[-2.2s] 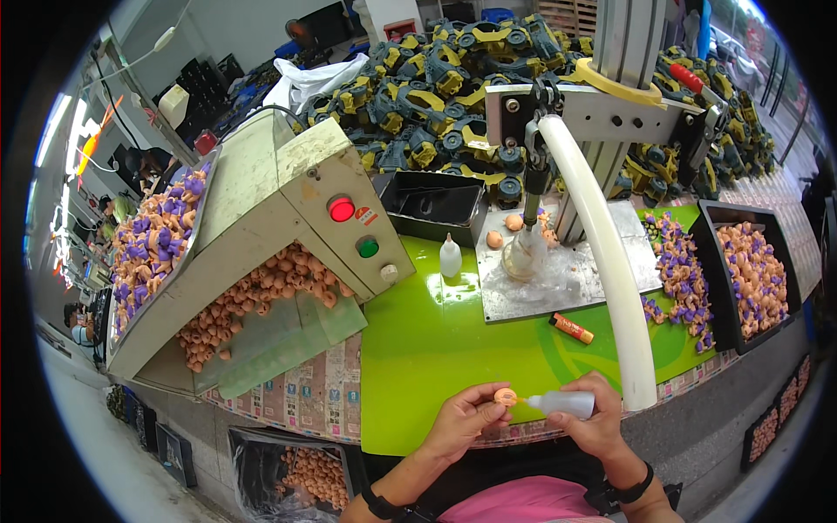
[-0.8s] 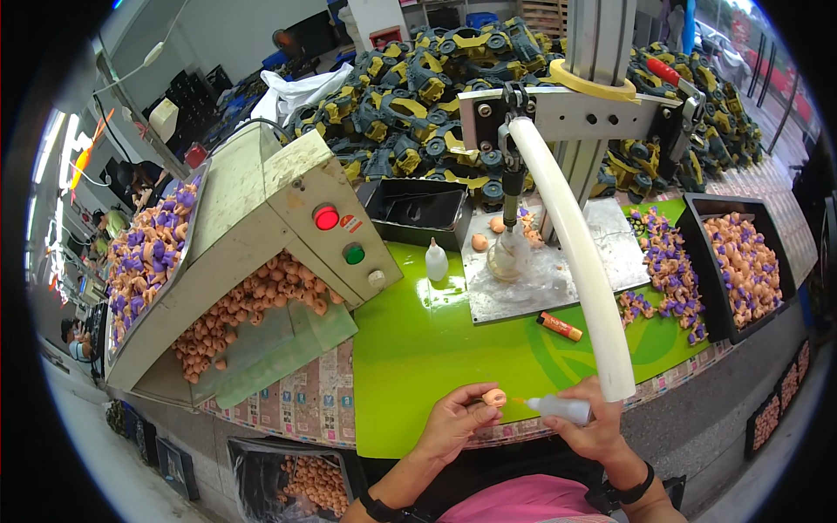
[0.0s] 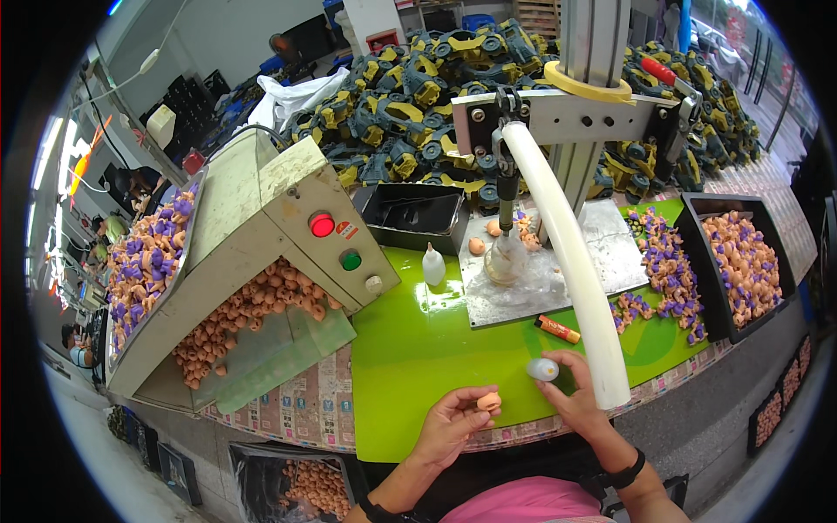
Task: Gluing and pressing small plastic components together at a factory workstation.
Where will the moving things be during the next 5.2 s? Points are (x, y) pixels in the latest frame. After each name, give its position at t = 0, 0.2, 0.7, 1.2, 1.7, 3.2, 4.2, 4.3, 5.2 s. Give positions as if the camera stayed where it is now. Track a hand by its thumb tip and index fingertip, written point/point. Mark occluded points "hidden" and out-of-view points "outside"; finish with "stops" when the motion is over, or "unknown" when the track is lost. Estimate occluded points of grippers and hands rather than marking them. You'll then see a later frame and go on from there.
translucent glue bottle with orange nozzle: (543, 370) (543, 366) (543, 366) (543, 366) (543, 366) hidden (574, 411) (575, 411) (565, 414)
peach doll head: (489, 401) (488, 400) (483, 401) (458, 375) hidden (474, 260) stops
peach doll head: hidden hidden hidden hidden hidden (463, 395) (504, 404) stops
left hand: (486, 415)/(487, 390) (484, 416)/(485, 391) (475, 413)/(475, 398) (449, 379)/(455, 363) (467, 275)/(461, 265) (457, 393)/(467, 374) (494, 409)/(506, 391) stops
right hand: (542, 385)/(550, 358) (548, 387)/(557, 358) (560, 401)/(571, 384) (560, 401)/(563, 390) (574, 406)/(577, 397) (557, 397)/(568, 370) (562, 425)/(585, 396) (563, 425)/(587, 397) (548, 431)/(568, 404)

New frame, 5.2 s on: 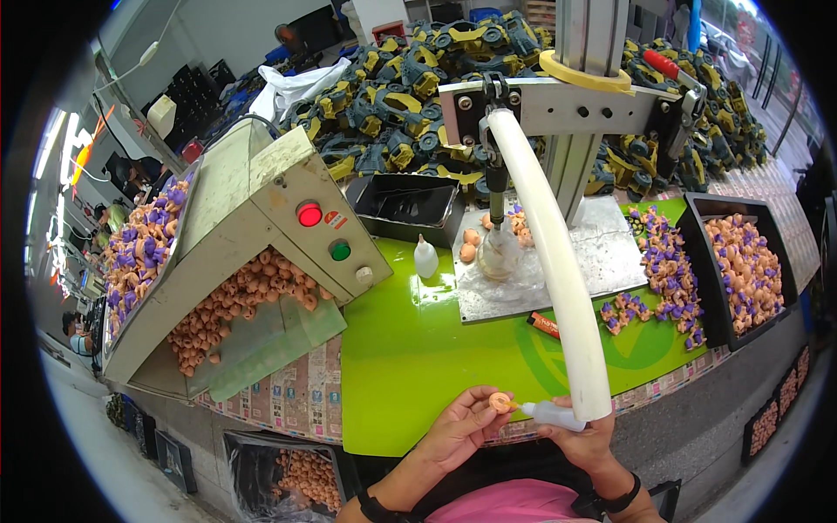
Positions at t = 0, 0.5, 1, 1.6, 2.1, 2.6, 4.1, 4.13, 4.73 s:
translucent glue bottle with orange nozzle: (555, 416) (561, 417) (565, 419) (516, 366) stops
long white press lever: (558, 254) (558, 254) (558, 254) (558, 254) (558, 254) (558, 254) outside (478, 13) (471, 45)
peach doll head: (500, 401) (498, 401) (498, 402) (498, 414) (511, 429) (513, 415) (451, 386) (448, 385) (452, 333)
purple and peach doll body: hidden hidden hidden (611, 323) (609, 316) hidden (449, 368) (446, 368) (448, 316)
assembled peach and purple doll: hidden hidden hidden hidden hidden hidden (476, 279) (476, 279) (515, 263)
left hand: (489, 409)/(495, 393) (489, 407)/(494, 392) (489, 410)/(490, 394) (479, 409)/(506, 408) (500, 424)/(516, 415) (505, 421)/(510, 406) (442, 390)/(448, 369) (439, 389)/(444, 368) (442, 334)/(450, 323)
right hand: (537, 432)/(558, 405) (543, 432)/(565, 407) (546, 432)/(571, 409) (512, 386)/(520, 359) (613, 332)/(617, 318) (564, 394)/(567, 377) (487, 53)/outside (496, 72)/outside (523, 281)/(512, 270)

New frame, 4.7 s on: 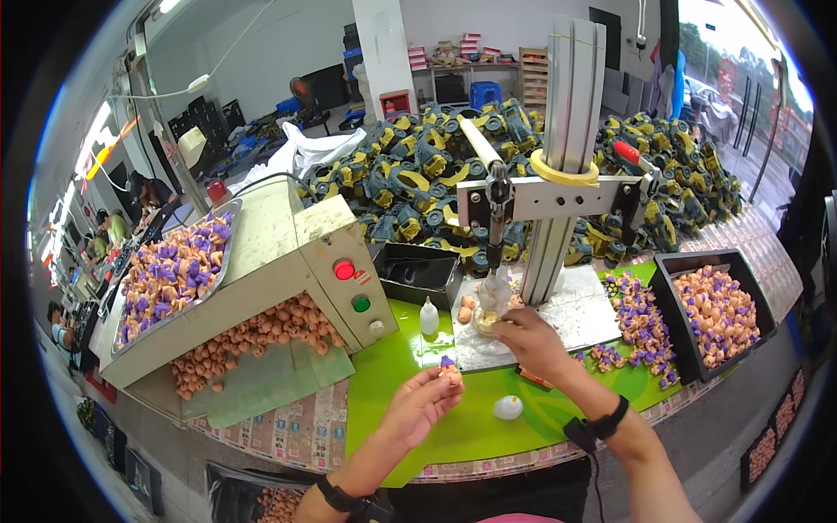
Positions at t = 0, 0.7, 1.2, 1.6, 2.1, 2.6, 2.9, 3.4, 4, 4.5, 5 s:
long white press lever: (480, 144) (480, 144) (480, 144) (573, 231) (533, 300) stops
peach doll head: (450, 378) (483, 321) (484, 317) hidden hidden hidden hidden hidden hidden hidden hidden
purple and peach doll body: (447, 363) (478, 315) hidden hidden hidden hidden hidden hidden hidden hidden hidden
left hand: (442, 378)/(448, 370) (487, 323)/(482, 314) (487, 326)/(480, 314) (490, 327)/(482, 309) (436, 368)/(438, 356) (265, 337)/(238, 318) (312, 301)/(299, 285) (495, 282)/(489, 265) (487, 274)/(481, 262) (286, 341)/(278, 334) (301, 367)/(296, 354)
right hand: (510, 338)/(501, 327) (718, 317)/(724, 303) (518, 219)/(531, 167) (513, 241)/(518, 179) (566, 407)/(577, 369) (573, 443)/(576, 421) (575, 459)/(579, 439) (558, 460)/(561, 438) (541, 471)/(540, 454) (551, 490)/(551, 480) (533, 488)/(532, 480)

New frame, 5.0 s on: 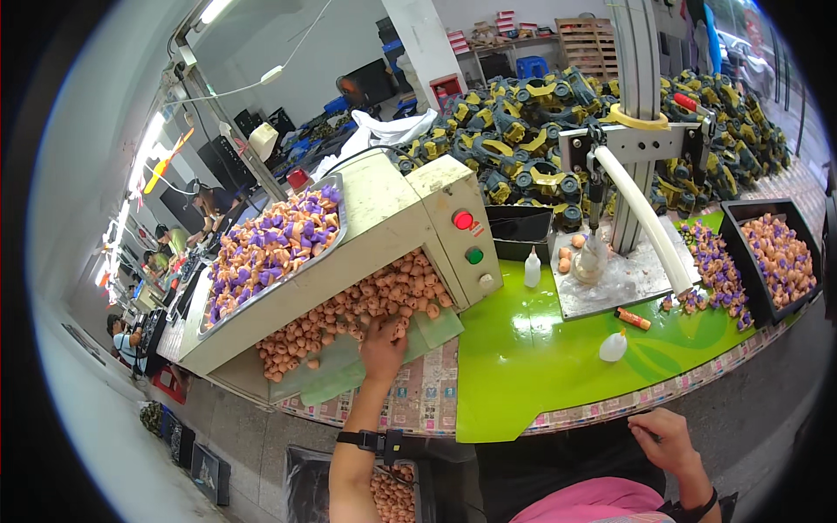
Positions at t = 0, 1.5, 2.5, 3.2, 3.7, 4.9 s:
translucent glue bottle with orange nozzle: (613, 346) (613, 346) (641, 370) (645, 364) (644, 368) (616, 343)
left hand: (403, 334)/(399, 321) (521, 358)/(514, 361) (574, 375)/(591, 368) (590, 381)/(598, 372) (591, 382)/(599, 374) (585, 386)/(592, 374)
right hand: (636, 432)/(635, 423) (597, 374)/(611, 334) (632, 398)/(644, 360) (636, 392)/(653, 363) (635, 394)/(649, 370) (614, 364)/(619, 338)

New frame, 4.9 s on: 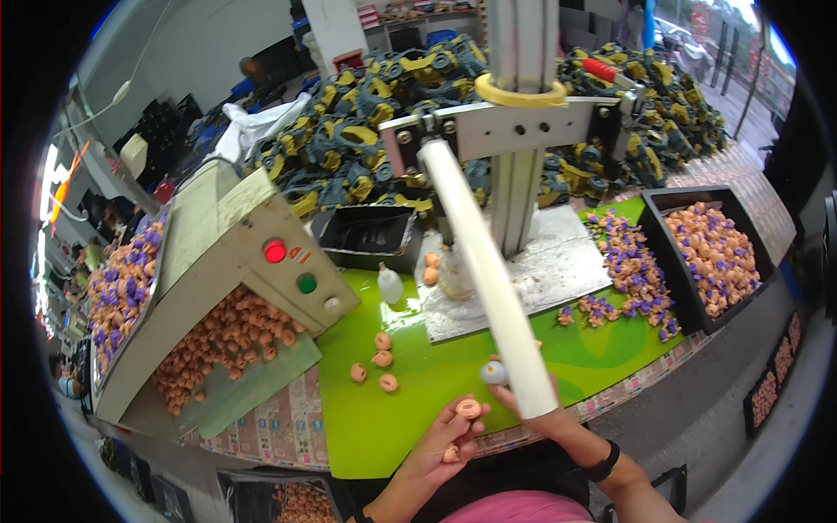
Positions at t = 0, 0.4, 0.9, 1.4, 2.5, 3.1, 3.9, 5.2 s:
long white press lever: (488, 272) (488, 272) (488, 272) (488, 272) (406, 8) (405, 78) stops
peach doll head: hidden hidden hidden hidden (423, 293) (474, 284) (718, 281) hidden
peach doll head: (468, 409) (484, 421) (498, 426) (504, 431) (458, 420) (442, 413) (430, 365) hidden
purple and peach doll body: (565, 316) (562, 314) (544, 367) (517, 427) (471, 412) (447, 403) (427, 349) hidden
peach doll head: (450, 454) (462, 460) (472, 464) (478, 440) (430, 437) (414, 429) hidden hidden
left hand: (460, 421)/(470, 402) (464, 421)/(491, 419) (485, 431)/(503, 420) (501, 437)/(507, 424) (461, 431)/(458, 408) (439, 423)/(440, 398) (429, 365)/(435, 367) (410, 347)/(423, 354)
right hand: (497, 390)/(500, 362) (569, 319)/(569, 305) (545, 387)/(542, 374) (523, 432)/(519, 416) (410, 66)/(402, 16) (465, 293)/(471, 281) (702, 292)/(710, 284) (714, 252)/(721, 238)

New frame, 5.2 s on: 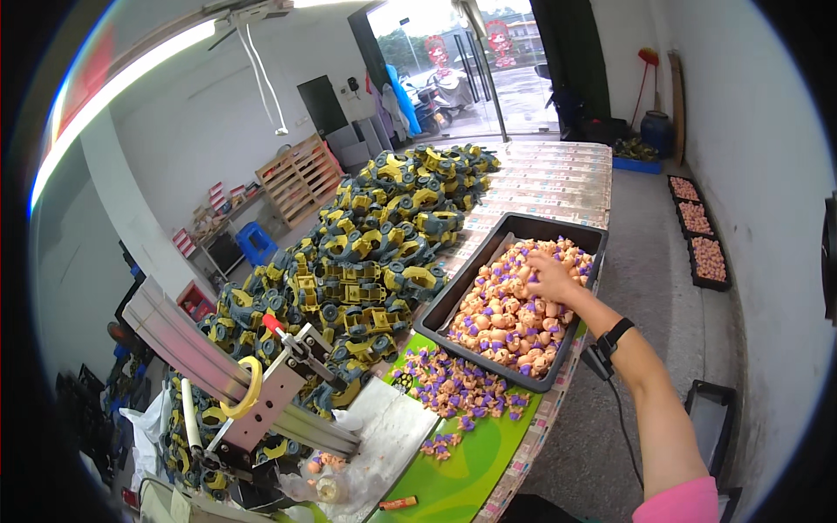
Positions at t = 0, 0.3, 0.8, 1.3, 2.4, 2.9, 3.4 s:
long white press lever: (190, 413) (190, 413) (190, 413) (190, 413) (288, 513) (345, 479) (345, 479)
peach doll head: hidden outside (327, 508) (334, 492) hidden hidden hidden
left hand: outside outside (334, 502)/(335, 502) (340, 495)/(333, 490) outside/(351, 514) outside outside
right hand: (529, 286)/(527, 267) (543, 263)/(543, 252) (501, 439)/(494, 436) (403, 506)/(393, 504) outside outside/(407, 516) outside

